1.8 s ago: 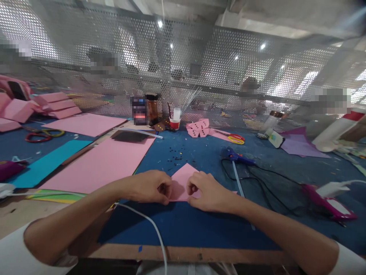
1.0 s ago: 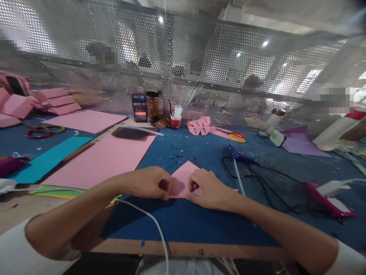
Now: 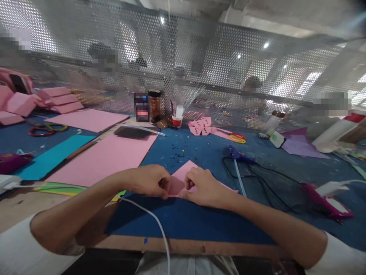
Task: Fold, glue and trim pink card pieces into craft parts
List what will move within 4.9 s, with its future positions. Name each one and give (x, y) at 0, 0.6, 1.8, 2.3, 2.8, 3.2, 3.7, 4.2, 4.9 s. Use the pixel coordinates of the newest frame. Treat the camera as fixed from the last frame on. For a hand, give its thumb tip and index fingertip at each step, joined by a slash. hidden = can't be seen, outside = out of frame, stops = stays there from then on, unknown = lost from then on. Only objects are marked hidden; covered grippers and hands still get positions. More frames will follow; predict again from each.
left hand: (165, 196)/(163, 197) (161, 197)/(160, 199) (157, 195)/(160, 197) (158, 192)/(164, 193) (156, 192)/(164, 194) (155, 193)/(159, 195) (151, 196)/(152, 199) (152, 197)/(151, 198) (150, 200)/(153, 197)
right hand: (181, 195)/(188, 188) (179, 196)/(188, 189) (171, 197)/(181, 188) (167, 197)/(176, 187) (166, 197)/(176, 186) (165, 197)/(175, 186) (164, 197)/(176, 188) (160, 197)/(173, 186) (159, 195)/(172, 184)

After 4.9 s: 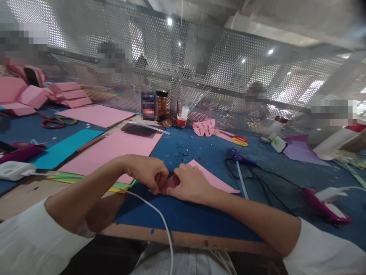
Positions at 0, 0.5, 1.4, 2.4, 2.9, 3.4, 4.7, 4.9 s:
left hand: (155, 194)/(158, 192) (153, 192)/(155, 192) (151, 190)/(153, 192) (150, 183)/(157, 188) (151, 183)/(155, 186) (152, 183)/(156, 186) (154, 188)/(154, 191) (152, 195)/(154, 192)
right hand: (163, 190)/(176, 181) (160, 191)/(174, 184) (155, 190)/(173, 183) (150, 193)/(169, 180) (151, 192)/(168, 178) (150, 194)/(168, 178) (152, 191)/(169, 184) (161, 188)/(169, 183)

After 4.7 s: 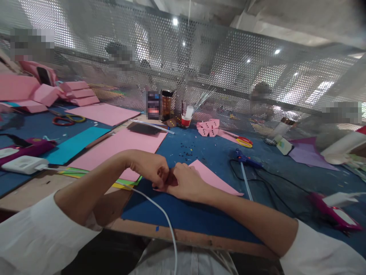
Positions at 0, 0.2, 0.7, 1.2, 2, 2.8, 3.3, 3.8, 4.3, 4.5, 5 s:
pink paper triangle: (198, 176) (198, 176) (198, 177) (199, 177) (199, 177) (200, 177) (199, 177) (196, 177) (200, 171) stops
left hand: (159, 186)/(159, 189) (157, 193)/(158, 190) (155, 187)/(157, 188) (156, 186)/(156, 188) (153, 187)/(158, 184) (161, 180)/(162, 180) (172, 193)/(173, 196) (180, 189)/(178, 192) (186, 179)/(185, 182) (187, 177)/(186, 180) (188, 178)/(191, 182)
right hand: (157, 189)/(173, 183) (165, 187)/(173, 182) (183, 190)/(179, 187) (183, 192)/(180, 188) (183, 191)/(179, 187) (184, 191)/(179, 187) (187, 189)/(180, 186) (201, 192)/(194, 188) (208, 181)/(203, 179) (209, 176)/(205, 176) (207, 181)/(204, 176)

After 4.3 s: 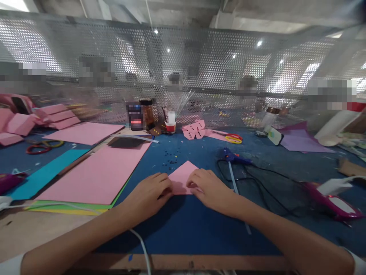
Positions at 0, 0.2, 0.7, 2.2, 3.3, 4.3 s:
left hand: (170, 191)/(169, 195) (172, 188)/(171, 191) (173, 189)/(175, 193) (168, 194)/(187, 194) (161, 190)/(172, 195) (155, 184)/(161, 198)
right hand: (194, 189)/(189, 188) (195, 183)/(191, 183) (193, 189)/(190, 184) (210, 189)/(196, 183) (217, 188)/(199, 183) (218, 189)/(200, 184)

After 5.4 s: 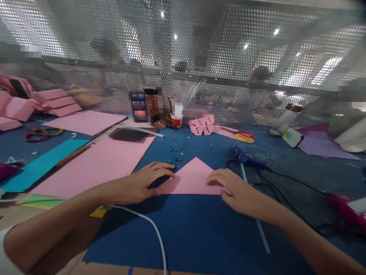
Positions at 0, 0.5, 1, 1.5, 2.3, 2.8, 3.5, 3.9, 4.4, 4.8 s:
right hand: (228, 193)/(208, 186) (228, 193)/(208, 186) (234, 194)/(209, 187) (240, 190)/(212, 185) (228, 191)/(215, 184) (225, 187)/(215, 182) (230, 191)/(214, 183) (236, 191)/(216, 185) (241, 189)/(218, 186) (209, 199)/(209, 191)

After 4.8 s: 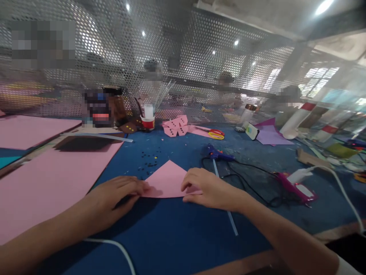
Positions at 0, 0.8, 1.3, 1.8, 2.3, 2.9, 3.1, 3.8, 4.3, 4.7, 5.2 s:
left hand: (136, 195)/(145, 194) (141, 201)/(141, 208) (142, 200)/(139, 204) (143, 200)/(139, 204) (150, 199)/(140, 207) (150, 198)/(139, 205) (149, 199)/(141, 205) (158, 196)/(153, 203) (158, 196)/(159, 198) (157, 203)/(165, 204) (157, 210)/(169, 206)
right hand: (185, 200)/(183, 193) (183, 197)/(183, 200) (183, 196)/(185, 199) (185, 195)/(185, 197) (185, 195)/(185, 196) (179, 199)/(181, 199) (180, 198)/(181, 198) (179, 197)/(181, 197) (179, 196)/(180, 195) (179, 195)/(180, 196) (189, 196)/(188, 196)

